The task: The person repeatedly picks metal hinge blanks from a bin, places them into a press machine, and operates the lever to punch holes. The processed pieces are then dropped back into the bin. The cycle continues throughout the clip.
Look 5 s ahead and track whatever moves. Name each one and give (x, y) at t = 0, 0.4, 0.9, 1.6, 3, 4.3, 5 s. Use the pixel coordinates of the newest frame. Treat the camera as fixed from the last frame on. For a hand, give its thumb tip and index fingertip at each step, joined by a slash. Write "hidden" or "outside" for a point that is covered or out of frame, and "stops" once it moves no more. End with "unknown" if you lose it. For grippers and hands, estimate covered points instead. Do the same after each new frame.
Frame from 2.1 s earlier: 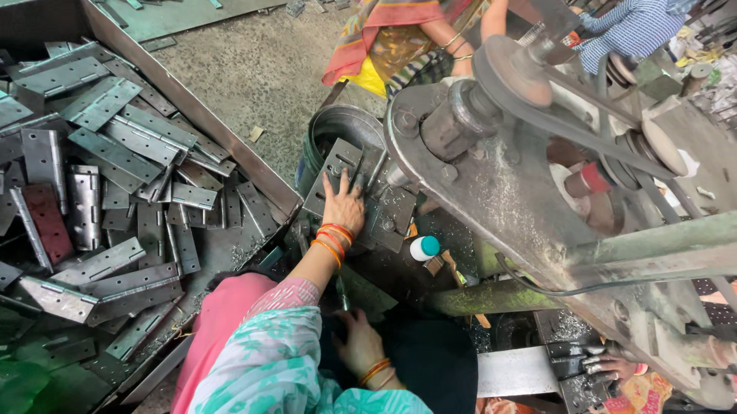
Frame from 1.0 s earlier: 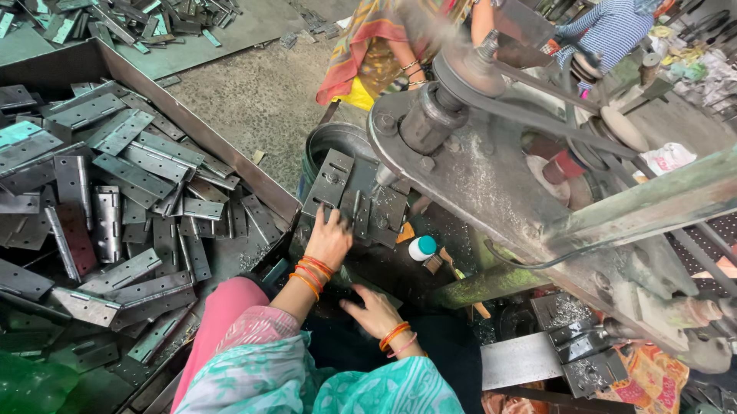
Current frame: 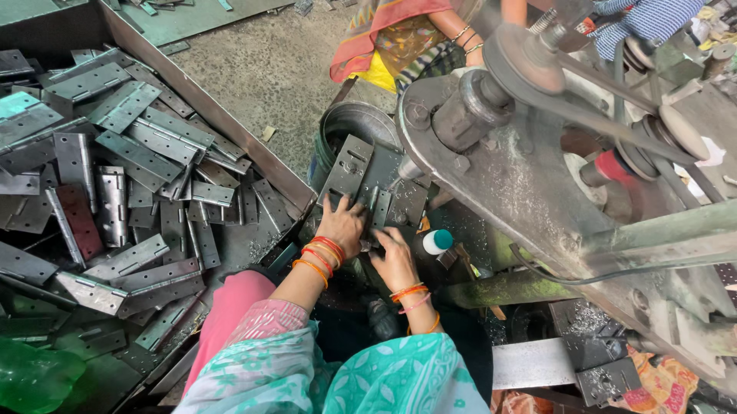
metal press lever with black grip: (368, 293) (361, 278) (359, 279) (359, 277) (361, 275) (352, 266) (356, 267)
steel butt hinge: (375, 214) (376, 201) (377, 194) (380, 180) (374, 169) hidden hidden
steel butt hinge: (129, 258) (129, 258) (129, 258) (129, 258) (129, 258) (167, 260) (204, 228)
left hand: (363, 244)/(361, 215) (356, 232)/(358, 217) (359, 223)/(358, 214) (368, 210)/(366, 206) (357, 204)/(358, 188) (214, 251)/(219, 234) (209, 249)/(215, 227)
right hand: (371, 253)/(374, 230) (362, 308)/(369, 282) (356, 318)/(361, 292) (359, 315)/(366, 288) (366, 310)/(370, 284) (362, 302)/(364, 285) (362, 303)/(364, 286)

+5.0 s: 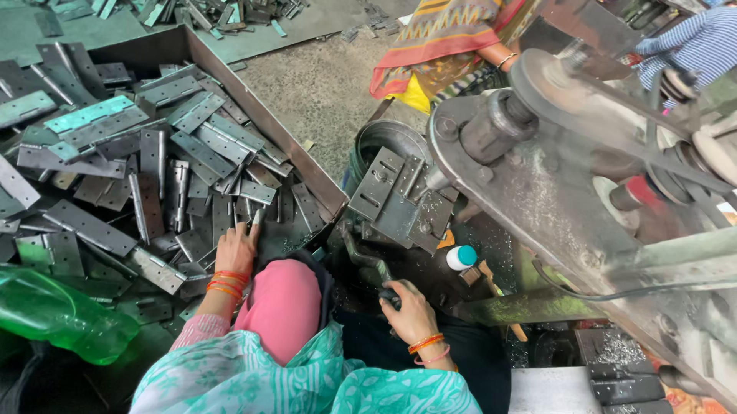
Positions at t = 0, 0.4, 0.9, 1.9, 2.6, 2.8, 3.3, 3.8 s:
metal press lever with black grip: (379, 268) (377, 270) (381, 273) (382, 276) (380, 275) (377, 281) (377, 280) (372, 294)
steel butt hinge: (245, 221) (329, 165) (396, 212) (404, 187) (404, 190) (405, 189) (410, 185) (411, 179)
left hand: (246, 242)/(253, 223) (333, 185)/(326, 153) (375, 255)/(388, 226) (383, 225)/(382, 219) (390, 217)/(387, 213) (392, 215)/(393, 209) (392, 218)/(390, 211) (398, 206)/(397, 198)
right hand: (382, 301)/(386, 286) (379, 301)/(383, 285) (375, 302)/(382, 282) (376, 315)/(383, 290) (375, 315)/(382, 291) (373, 320)/(381, 294) (371, 319)/(377, 293) (360, 335)/(365, 311)

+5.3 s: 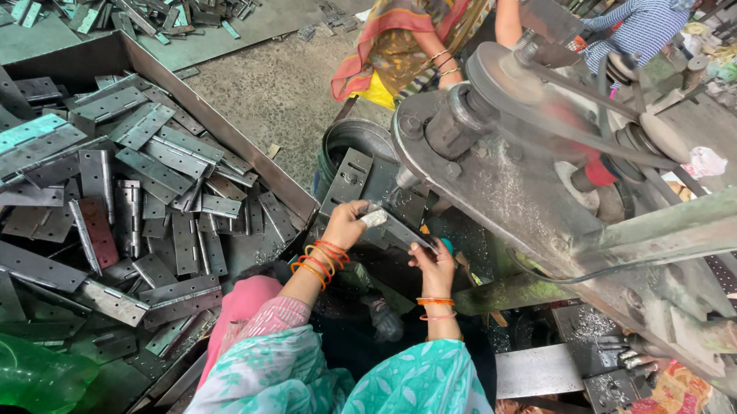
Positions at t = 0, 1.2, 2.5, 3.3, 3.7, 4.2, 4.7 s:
metal press lever with black grip: (365, 287) (357, 293) (357, 292) (361, 284) (357, 284) (358, 296) (350, 274)
steel butt hinge: (402, 229) (375, 202) (378, 183) (388, 173) (383, 177) (386, 173) hidden
left hand: (378, 221)/(383, 210) (354, 232)/(359, 219) (369, 225)/(366, 217) (374, 211)/(371, 201) (373, 211)/(368, 206) (375, 205)/(370, 197) (254, 251)/(254, 225)
right hand: (414, 245)/(419, 237) (349, 334)/(354, 307) (351, 335)/(354, 309) (359, 324)/(362, 299) (359, 323)/(361, 300) (348, 338)/(355, 314) (364, 298)/(367, 281)

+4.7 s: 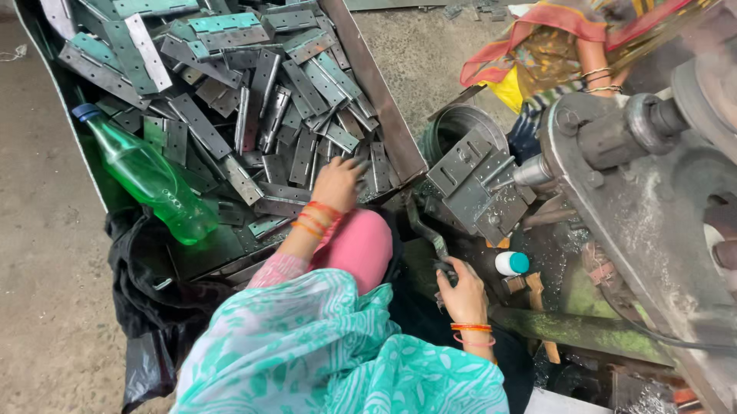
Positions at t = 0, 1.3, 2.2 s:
steel butt hinge: (283, 200) (485, 176) (494, 168)
left hand: (358, 186)/(368, 164) (456, 177)/(468, 161) (448, 215)/(463, 198)
right hand: (440, 271)/(448, 257) (436, 271)/(446, 259) (417, 296)/(429, 271)

